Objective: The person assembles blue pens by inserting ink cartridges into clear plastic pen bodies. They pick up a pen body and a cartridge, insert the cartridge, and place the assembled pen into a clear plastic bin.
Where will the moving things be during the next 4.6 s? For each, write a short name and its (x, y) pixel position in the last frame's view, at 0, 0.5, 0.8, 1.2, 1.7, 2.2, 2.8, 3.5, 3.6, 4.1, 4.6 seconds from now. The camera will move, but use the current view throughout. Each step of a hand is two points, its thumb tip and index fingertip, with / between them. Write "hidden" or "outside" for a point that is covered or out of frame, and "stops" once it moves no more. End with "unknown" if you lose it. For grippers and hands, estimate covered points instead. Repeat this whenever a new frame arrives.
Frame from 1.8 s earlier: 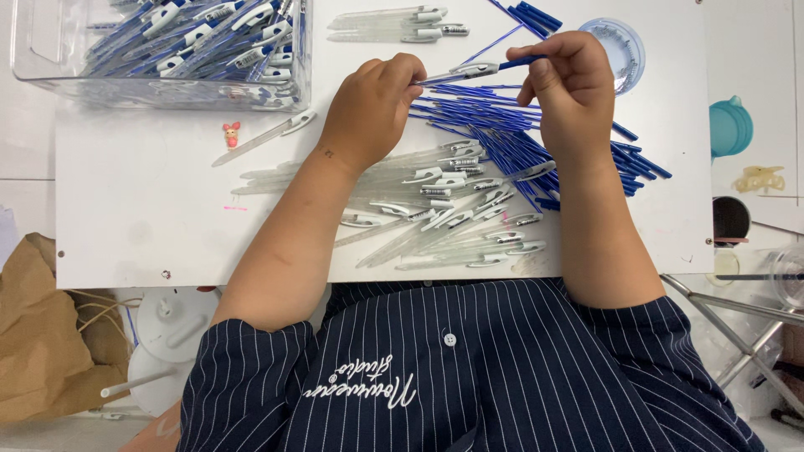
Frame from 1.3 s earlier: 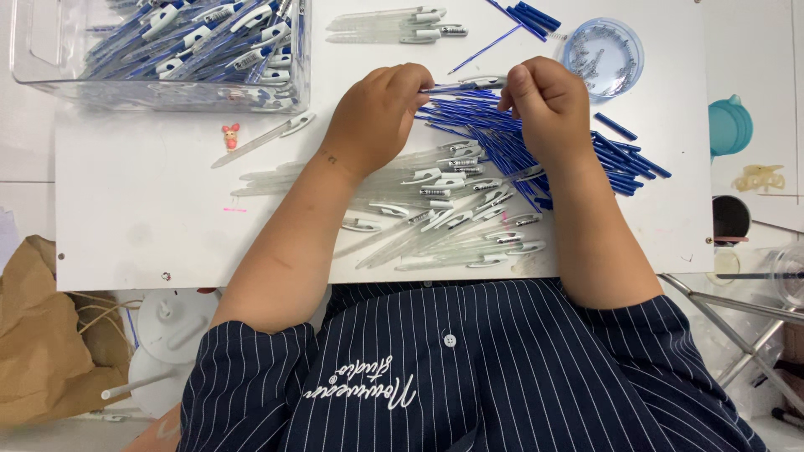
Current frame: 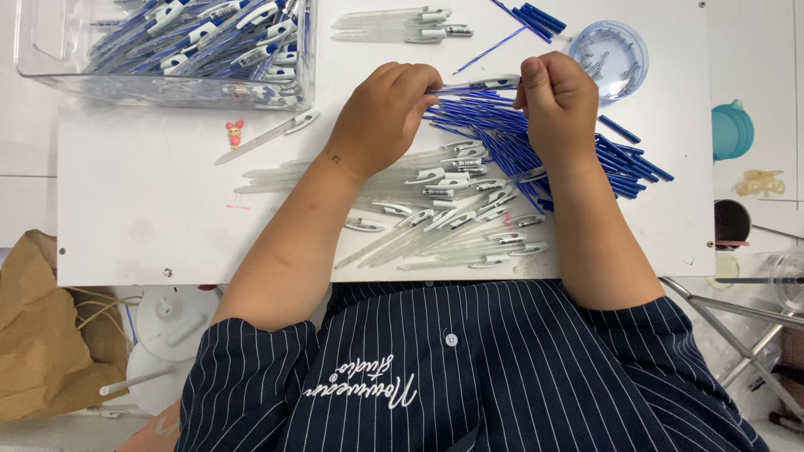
clear pen body with white clip: (467, 85) (466, 84) (466, 85) (466, 86) (447, 42) hidden hidden hidden hidden hidden hidden
short dark blue pen plunger: (516, 82) (522, 79) (517, 78) (516, 81) (490, 28) hidden hidden hidden hidden hidden hidden
clear pen body with white clip: (391, 35) (391, 35) (391, 35) (391, 35) (391, 35) (391, 35) (391, 35) (401, 72) (407, 73) stops
left hand: (431, 98)/(433, 95) (428, 95)/(432, 92) (426, 95)/(429, 93) (428, 98)/(433, 93) (402, 64)/(418, 34) (289, 21)/outside (395, 77)/(405, 38) (383, 73)/(390, 72) (389, 76)/(396, 74) (389, 74)/(398, 72) (388, 82)/(402, 74)
right hand: (530, 59)/(521, 92) (546, 53)/(517, 78) (532, 64)/(526, 84) (533, 63)/(522, 91) (568, 48)/(569, 24) (622, 41)/(632, 21) (586, 63)/(583, 56) (579, 63)/(576, 59) (582, 59)/(580, 58) (625, 43)/(620, 52) (622, 63)/(613, 56)

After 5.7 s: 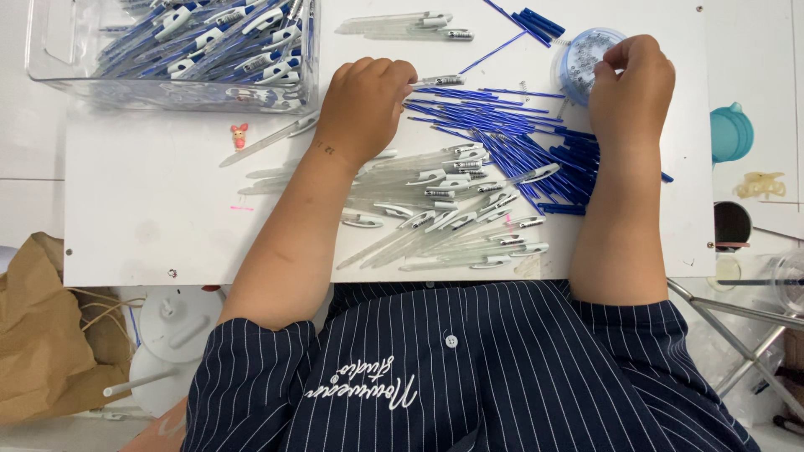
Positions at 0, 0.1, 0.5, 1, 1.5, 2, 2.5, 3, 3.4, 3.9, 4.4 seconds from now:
clear pen body with white clip: (416, 82) (417, 82) (415, 81) (414, 83) (418, 86) (427, 87) (439, 89) (437, 86) (437, 83) (438, 84) (442, 88)
thin blue ink cartridge: (513, 92) (513, 92) (513, 92) (513, 92) (513, 92) hidden hidden hidden (530, 56) (557, 70) (526, 80)
left hand: (404, 86)/(409, 87) (404, 88)/(410, 87) (397, 89)/(407, 86) (401, 87)/(411, 85) (404, 89)/(413, 90) (414, 90)/(421, 91) (422, 94)/(430, 92) (416, 90)/(422, 91) (414, 91)/(422, 89) (418, 91)/(424, 92) (424, 93)/(432, 96)
right hand: (609, 65)/(608, 60) (608, 66)/(606, 58) (609, 54)/(599, 65) (594, 71)/(601, 53) (626, 45)/(621, 49) (507, 90)/(491, 82) (492, 85)/(493, 60) (518, 97)/(516, 99) (544, 68)/(525, 68) (545, 66)/(521, 69) (512, 77)/(488, 131)

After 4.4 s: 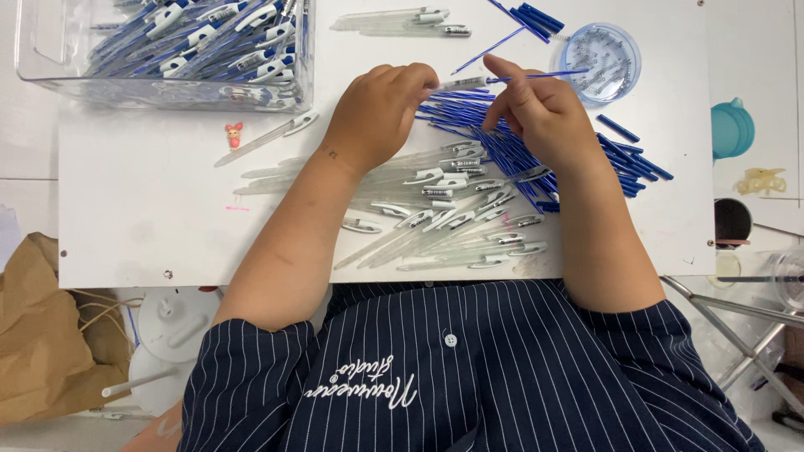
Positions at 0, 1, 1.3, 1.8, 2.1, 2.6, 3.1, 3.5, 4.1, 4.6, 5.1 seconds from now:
clear pen body with white clip: (438, 87) (418, 62) (419, 72) (436, 80) (436, 84) (437, 88) (445, 100) (443, 92) (446, 94) (445, 92) hidden
thin blue ink cartridge: (525, 77) (410, 67) (413, 75) (427, 83) (429, 86) (431, 89) hidden hidden hidden hidden hidden
short dark blue pen plunger: (617, 128) (617, 128) (606, 120) (529, 83) (514, 86) (514, 85) (490, 100) (491, 93) (485, 93) (482, 91) hidden
left hand: (421, 90)/(429, 93) (399, 74)/(402, 71) (404, 83)/(406, 79) (419, 89)/(426, 88) (420, 93)/(430, 86) (416, 95)/(431, 92) (423, 103)/(437, 99) (426, 97)/(432, 90) (432, 101)/(435, 97) (431, 98)/(434, 94) (232, 14)/outside
right hand: (510, 73)/(486, 129) (630, 122)/(628, 119) (612, 124)/(607, 121) (530, 94)/(520, 76) (516, 95)/(511, 85) (521, 90)/(517, 80) (501, 101)/(495, 95) (509, 95)/(512, 80) (508, 83)/(500, 104) (510, 74)/(497, 116) (580, 52)/(588, 35)

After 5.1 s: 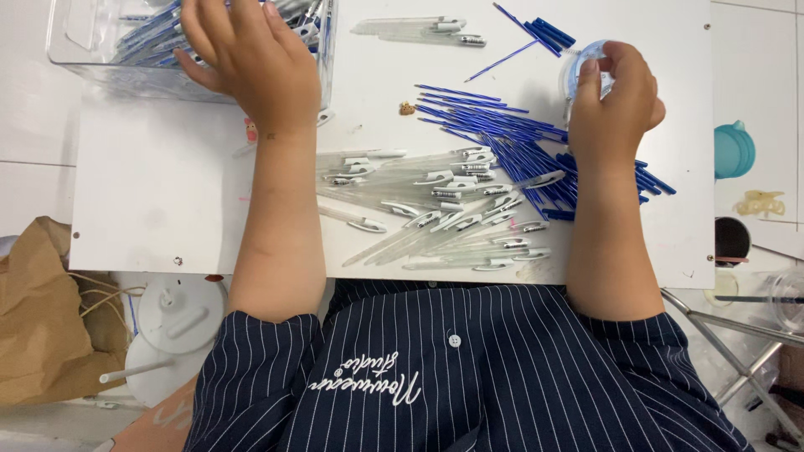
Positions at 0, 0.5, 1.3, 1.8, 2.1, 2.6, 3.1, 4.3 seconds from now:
clear pen body with white clip: (432, 39) (432, 39) (430, 78) (448, 72) (457, 72) (474, 84) (475, 83) (477, 65)
left hand: (263, 12)/outside (421, 78)/(421, 28) (368, 85)/(395, 82) (392, 79)/(409, 76) (401, 94)/(415, 79) (422, 85)/(432, 86) (423, 86)/(433, 87) (418, 83)/(429, 79)
right hand: (593, 65)/(600, 50) (602, 73)/(608, 65) (602, 91)/(604, 80) (595, 90)/(598, 89) (633, 70)/(624, 77) (548, 83)/(539, 81) (553, 83)/(544, 82) (523, 88)/(512, 62)

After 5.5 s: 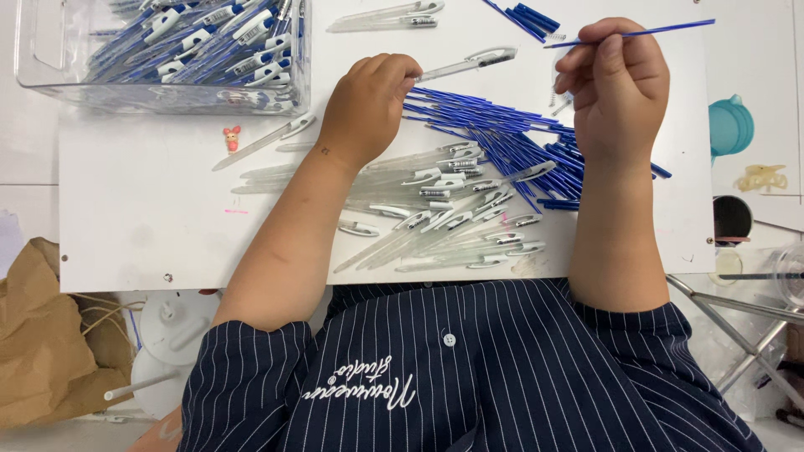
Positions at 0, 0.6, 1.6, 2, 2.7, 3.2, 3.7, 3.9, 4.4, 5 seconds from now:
clear pen body with white clip: (460, 65) (467, 75) (457, 50) (455, 58) (454, 66) (454, 76) (453, 83) (450, 65) (465, 80) hidden
thin blue ink cartridge: (629, 34) (585, 47) (441, 56) (442, 63) (441, 69) (442, 76) (440, 82) (435, 65) (447, 80) hidden
bunch of dark blue pen plungers: (533, 20) (533, 20) (522, 25) (499, 95) (509, 105) stops
short dark blue pen plunger: hidden hidden hidden hidden (540, 59) (534, 77) (509, 90) (523, 66) (516, 80) hidden
left hand: (403, 81)/(415, 79) (411, 85)/(420, 87) (396, 75)/(407, 72) (399, 79)/(410, 74) (398, 79)/(411, 75) (400, 82)/(415, 75) (402, 80)/(414, 76) (392, 69)/(405, 62) (407, 83)/(417, 79) (265, 45)/(281, 1)
right hand: (611, 36)/(587, 37) (557, 58)/(531, 50) (515, 30)/(514, 15) (499, 100)/(497, 89) (551, 68)/(532, 40) (532, 83)/(535, 61) (515, 82)/(507, 61) (539, 72)/(531, 67) (532, 72)/(520, 101) (600, 41)/(584, 26)

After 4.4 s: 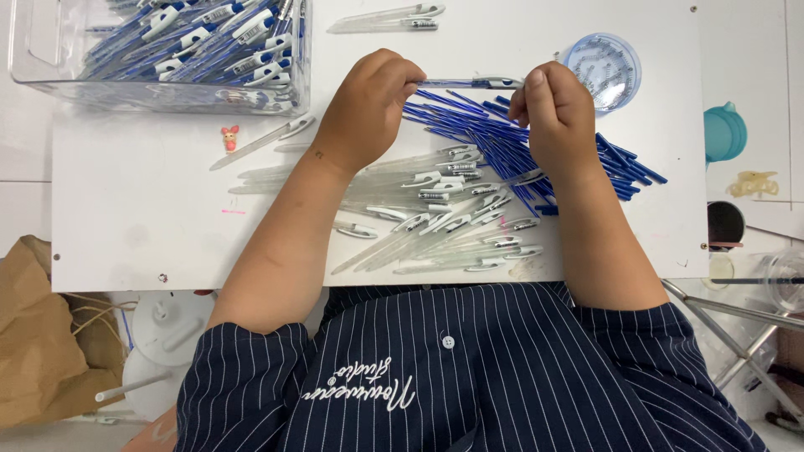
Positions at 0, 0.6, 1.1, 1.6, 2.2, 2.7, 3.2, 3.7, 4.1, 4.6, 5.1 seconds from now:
clear pen body with white clip: (383, 26) (383, 26) (383, 26) (383, 26) (403, 47) (394, 79) (446, 55) (448, 82) (464, 100) (460, 84) (454, 79)
clear pen body with white clip: (389, 14) (389, 14) (389, 14) (389, 14) (401, 35) (392, 66) stops
left hand: (409, 85)/(419, 81) (268, 45)/(286, 1) (273, 16)/outside (399, 65)/(379, 7) (350, 62)/(377, 52) (357, 76)/(362, 90) (409, 76)/(403, 76) (414, 98)/(414, 99) (424, 112)/(429, 115) (410, 107)/(437, 85) (422, 104)/(431, 89)
right hand: (534, 76)/(521, 105) (602, 48)/(586, 32) (622, 46)/(628, 28) (599, 58)/(599, 42) (580, 77)/(582, 71) (576, 78)/(583, 72) (604, 60)/(592, 58) (613, 41)/(603, 37) (529, 96)/(523, 92) (537, 84)/(536, 65) (511, 130)/(509, 130)

